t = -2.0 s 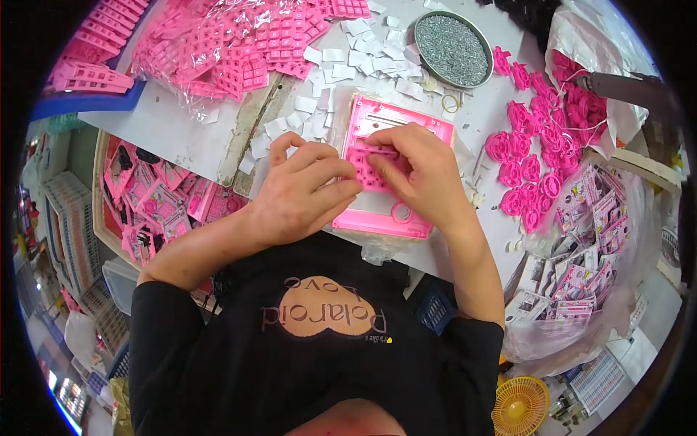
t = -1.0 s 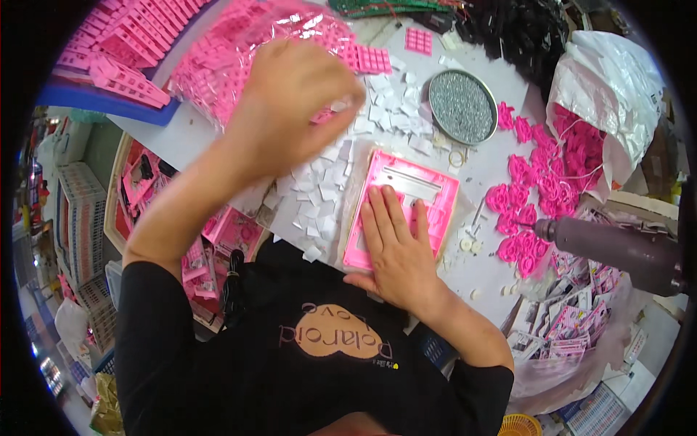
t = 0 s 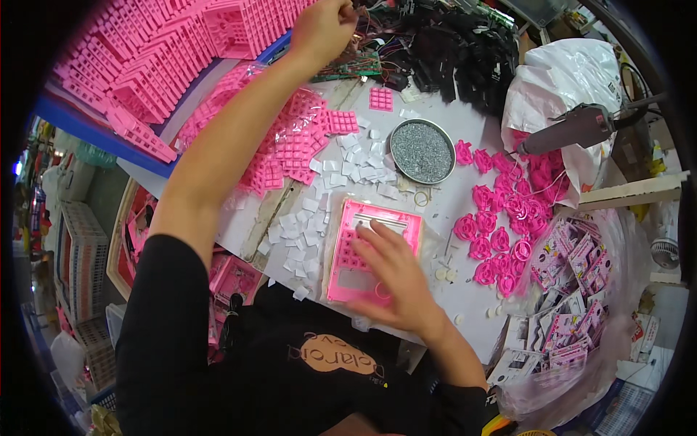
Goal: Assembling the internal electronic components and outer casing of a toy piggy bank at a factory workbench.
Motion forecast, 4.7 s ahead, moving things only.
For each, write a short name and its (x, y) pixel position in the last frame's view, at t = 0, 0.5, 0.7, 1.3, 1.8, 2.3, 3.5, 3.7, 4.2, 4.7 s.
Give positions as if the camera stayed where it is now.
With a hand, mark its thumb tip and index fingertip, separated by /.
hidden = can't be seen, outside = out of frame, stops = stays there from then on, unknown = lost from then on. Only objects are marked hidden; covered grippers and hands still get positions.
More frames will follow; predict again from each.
brown circuit board with wires: (363, 82) (347, 147) (326, 188) (319, 193) (303, 186) (294, 180) (288, 182) (303, 187) (332, 257) (351, 298)
left hand: (356, 21)/(353, 17) (324, 162)/(329, 147) (296, 211)/(277, 172) (308, 205)/(310, 196) (272, 183)/(306, 177) (273, 175)/(309, 172) (263, 173)/(310, 158) (272, 177)/(323, 173) (313, 264)/(326, 247) (337, 308)/(338, 295)
right hand: (352, 302)/(358, 238) (355, 134)/(351, 126) (358, 175)/(360, 155) (394, 207)/(388, 198) (384, 217)/(386, 204) (369, 208)/(377, 199) (392, 225)/(372, 211) (348, 211)/(328, 197) (435, 320)/(425, 323) (359, 310)/(352, 283)

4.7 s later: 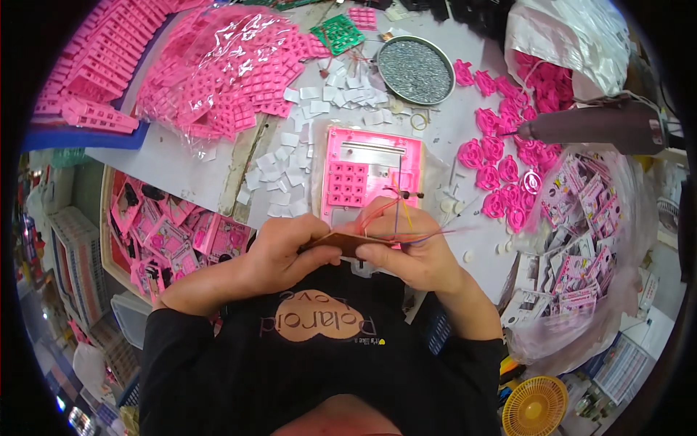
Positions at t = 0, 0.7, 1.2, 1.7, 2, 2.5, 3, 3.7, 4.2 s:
brown circuit board with wires: (348, 242) (357, 208) (364, 188) (359, 183) (358, 181) (354, 185) stops
grey electric screwdriver: (597, 126) (597, 126) (597, 126) (597, 126) (597, 126) (589, 75) (555, 106) (523, 173) (455, 208)
left hand: (334, 255)/(333, 239) (325, 266)/(339, 215) (327, 295)/(336, 234) (335, 250)/(342, 206) (336, 252)/(343, 205) (424, 74)/(425, 73) (425, 58)/(420, 55) (398, 165)/(394, 151) (363, 221)/(366, 208)
right hand: (359, 256)/(348, 224) (363, 205)/(359, 183) (365, 180)/(361, 160) (371, 168)/(382, 121) (368, 228)/(361, 194) (574, 68)/(584, 50) (514, 86)/(515, 52) (517, 185)/(529, 128) (469, 270)/(485, 205)

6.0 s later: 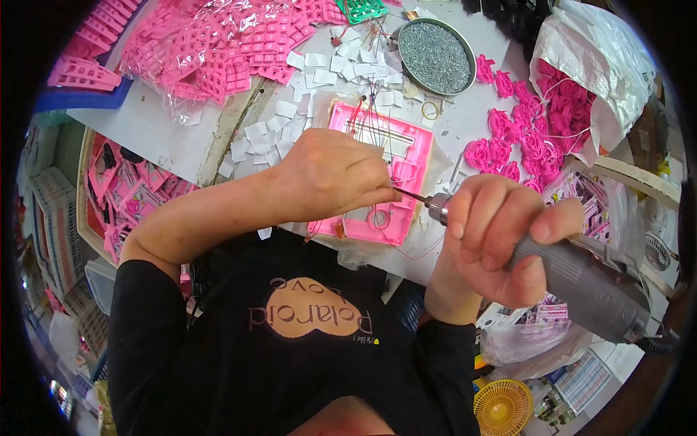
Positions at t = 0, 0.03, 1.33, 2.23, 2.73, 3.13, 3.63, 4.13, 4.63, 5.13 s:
grey electric screwdriver: (555, 265) (558, 268) (462, 250) (501, 247) (450, 177) (496, 153) (607, 148) stops
small copper-coloured wired component: (340, 230) (340, 230) (340, 230) (340, 230) (340, 230) (339, 219) (339, 203) (338, 187) (344, 189) (347, 185)
left hand: (381, 199)/(382, 184) (381, 198)/(382, 184) (451, 78)/(427, 64) (336, 217)/(330, 198) (334, 230)/(325, 197) (343, 245)/(342, 225) (341, 242)/(338, 231) (317, 205)/(334, 203) (333, 198)/(333, 184) (334, 195)/(337, 181)
right hand: (527, 282)/(542, 232) (531, 285)/(547, 235) (355, 219)/(380, 202) (408, 267)/(431, 208) (333, 146)/(366, 133) (385, 131)/(410, 78) (370, 210)/(360, 187) (349, 192)/(335, 173) (353, 187)/(356, 182) (357, 188)/(359, 188)

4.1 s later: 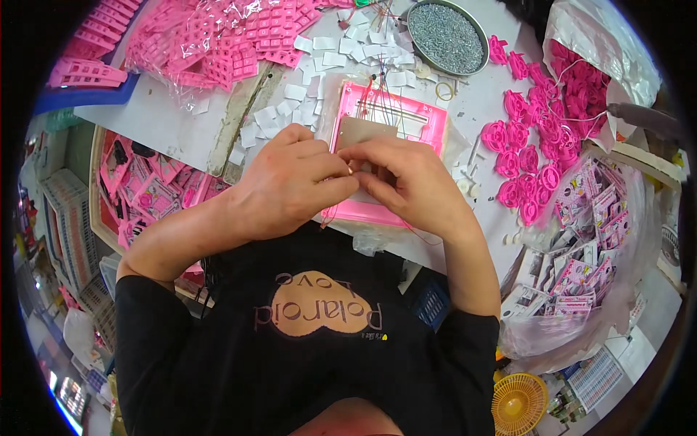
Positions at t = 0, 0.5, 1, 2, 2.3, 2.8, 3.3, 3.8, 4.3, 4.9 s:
small copper-coloured wired component: (351, 169) (356, 171) (361, 167) (361, 168) (360, 170) (360, 167) (361, 178) (355, 186) (347, 197) (347, 191)
small white backing paper: hidden hidden hidden hidden hidden hidden (359, 171) (352, 182) (350, 184) (275, 218)
left hand: (330, 188)/(347, 186) (346, 180)/(345, 166) (347, 179)/(350, 164) (346, 176)/(347, 166) (345, 180)/(344, 170) (346, 178)/(344, 174) (351, 174)/(355, 169) (348, 187)/(360, 168) (342, 171)/(350, 149) (290, 178)/(311, 150)
right hand: (362, 174)/(347, 155) (367, 169)/(370, 164) (371, 170)/(373, 170) unknown

